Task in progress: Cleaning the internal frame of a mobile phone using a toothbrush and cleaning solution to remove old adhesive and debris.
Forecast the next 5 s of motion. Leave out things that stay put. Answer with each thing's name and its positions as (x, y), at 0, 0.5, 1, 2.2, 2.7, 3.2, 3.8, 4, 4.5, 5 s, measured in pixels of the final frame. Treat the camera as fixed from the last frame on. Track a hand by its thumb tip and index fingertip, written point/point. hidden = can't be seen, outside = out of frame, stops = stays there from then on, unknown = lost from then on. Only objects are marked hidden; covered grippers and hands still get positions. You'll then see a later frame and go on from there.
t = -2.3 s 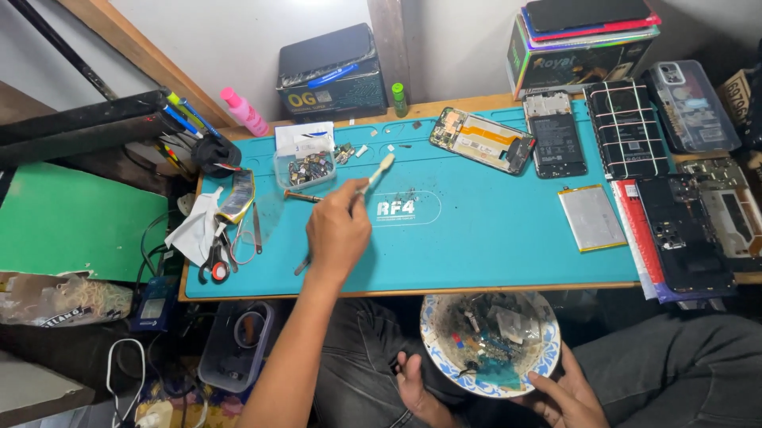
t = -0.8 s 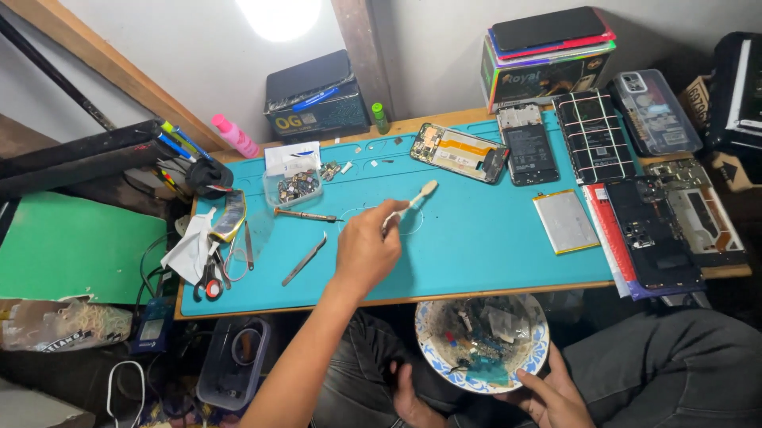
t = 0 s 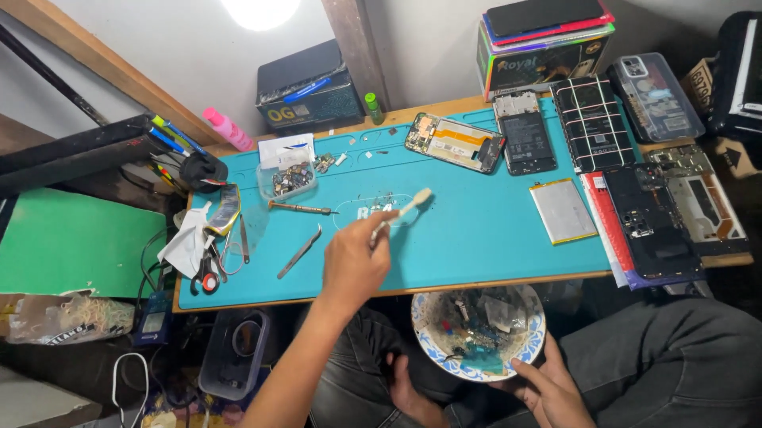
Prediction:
white toothbrush: (402, 212) (326, 199) (299, 210) (357, 199) (405, 213) (425, 180) (454, 203) (472, 191) (460, 219) (415, 187)
left hand: (382, 234)/(392, 213) (323, 222)/(327, 205) (290, 237)/(294, 218) (345, 222)/(352, 206) (387, 234)/(396, 215) (407, 202)/(415, 182) (430, 210)/(444, 200) (451, 203)/(464, 192) (436, 227)/(453, 218) (400, 200)/(410, 191)

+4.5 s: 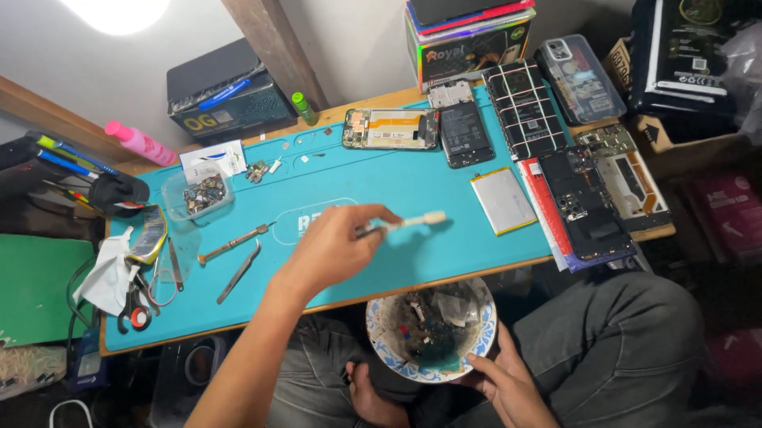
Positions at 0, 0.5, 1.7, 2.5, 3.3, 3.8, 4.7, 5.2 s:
white toothbrush: (402, 224) (355, 194) (299, 223) (330, 241) (291, 243) (303, 251) (252, 298) (324, 304)
left hand: (378, 235)/(396, 223) (340, 210)/(351, 199) (292, 249)/(299, 235) (315, 263)/(323, 251) (281, 271)/(289, 252) (280, 276)/(288, 256) (261, 327)/(264, 297) (310, 338)/(313, 305)

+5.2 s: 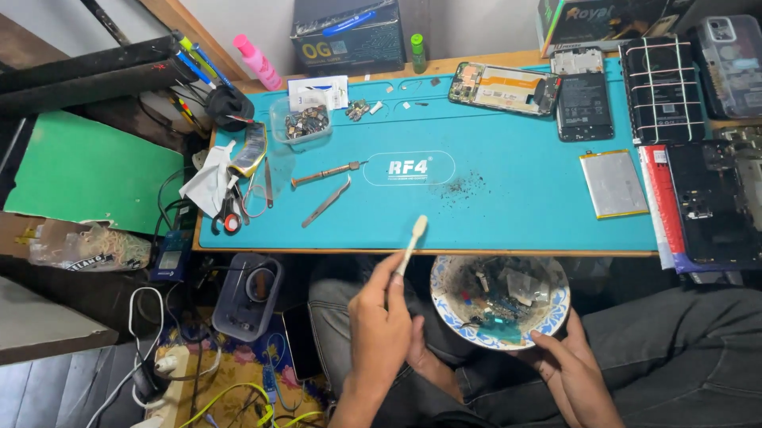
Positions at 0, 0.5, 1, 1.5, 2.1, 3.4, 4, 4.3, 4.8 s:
white toothbrush: (407, 253) (444, 267) (396, 187) (427, 216) (459, 184) (498, 202) (495, 217) (474, 188) (438, 163)
left hand: (388, 282)/(395, 252) (422, 295)/(429, 266) (387, 221)/(391, 195) (404, 237)/(417, 218) (430, 187)/(450, 178) (464, 187)/(487, 191) (458, 202)/(481, 204) (443, 185)/(461, 185) (417, 177)/(434, 167)

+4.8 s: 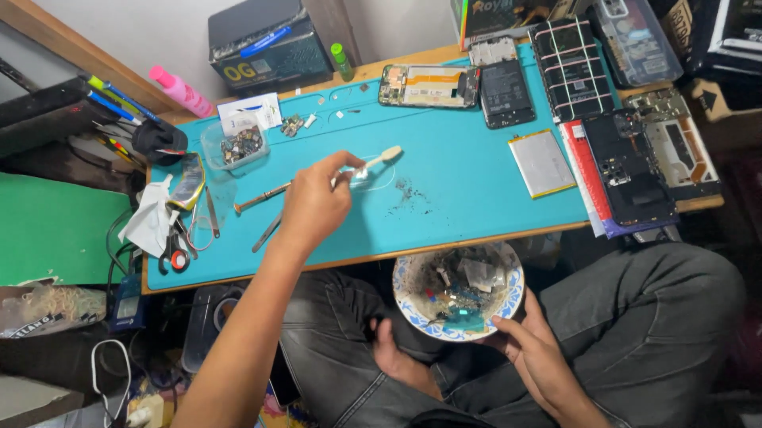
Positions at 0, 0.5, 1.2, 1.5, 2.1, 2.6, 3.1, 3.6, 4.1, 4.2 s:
white toothbrush: (367, 166) (389, 203) (381, 205) (357, 204) (346, 222) (379, 232) (407, 238) (412, 211) (407, 229) (414, 242)
left hand: (347, 183)/(364, 171) (361, 212)/(380, 203) (363, 232)/(379, 217) (345, 238)/(357, 219) (335, 254)/(345, 234) (365, 263)/(376, 242) (382, 254)/(397, 239) (385, 220)/(406, 211) (382, 244)/(403, 233) (387, 251)/(408, 244)

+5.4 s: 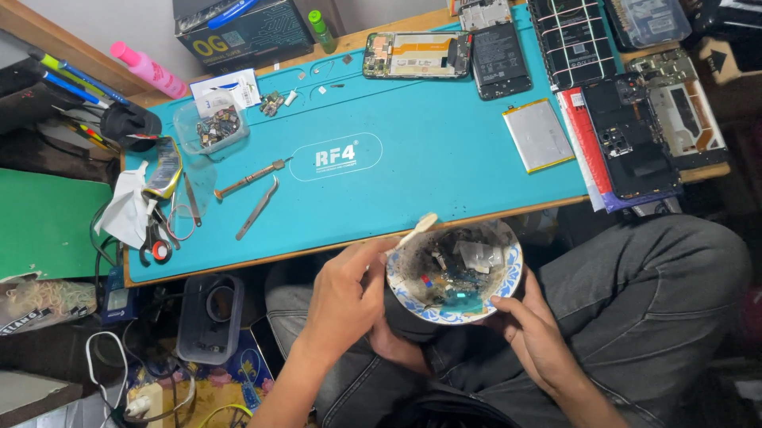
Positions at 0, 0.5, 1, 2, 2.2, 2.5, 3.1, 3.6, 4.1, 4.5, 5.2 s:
white toothbrush: (407, 239) (391, 236) (391, 263) (348, 196) (384, 215) (391, 214) (399, 223) (424, 202) (424, 234) (368, 147) (366, 110)
left hand: (378, 275)/(399, 244) (369, 268)/(383, 245) (373, 300)/(376, 273) (340, 232)/(350, 210) (355, 230)/(368, 212) (365, 228)/(380, 207) (383, 252)/(400, 229) (398, 215)/(422, 202) (390, 230)/(423, 221) (336, 157)/(359, 143) (347, 125)/(363, 112)

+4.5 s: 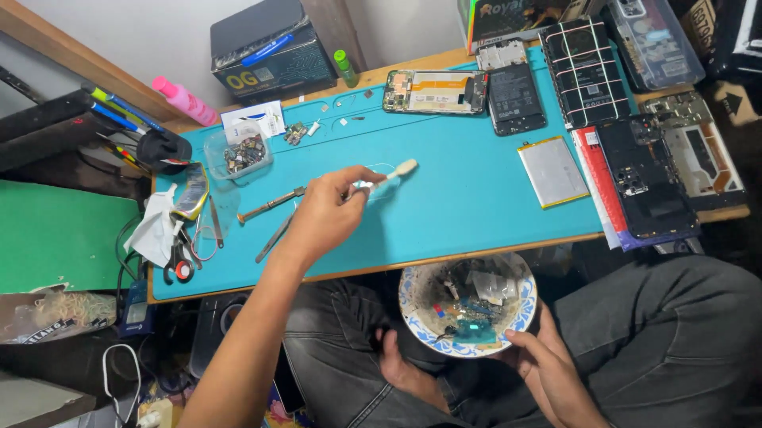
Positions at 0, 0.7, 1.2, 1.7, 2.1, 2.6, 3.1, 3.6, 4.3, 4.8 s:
white toothbrush: (385, 180) (384, 145) (397, 137) (474, 160) (479, 186) (490, 192) (469, 190) (486, 197) (440, 228) (411, 250)
left hand: (354, 188)/(376, 175) (365, 158)/(381, 146) (377, 154)/(394, 139) (445, 169)/(472, 166) (448, 184)/(476, 185) (462, 194)/(489, 195) (446, 200)/(471, 197) (456, 210)/(482, 210) (418, 238)/(441, 234) (391, 273)/(412, 254)

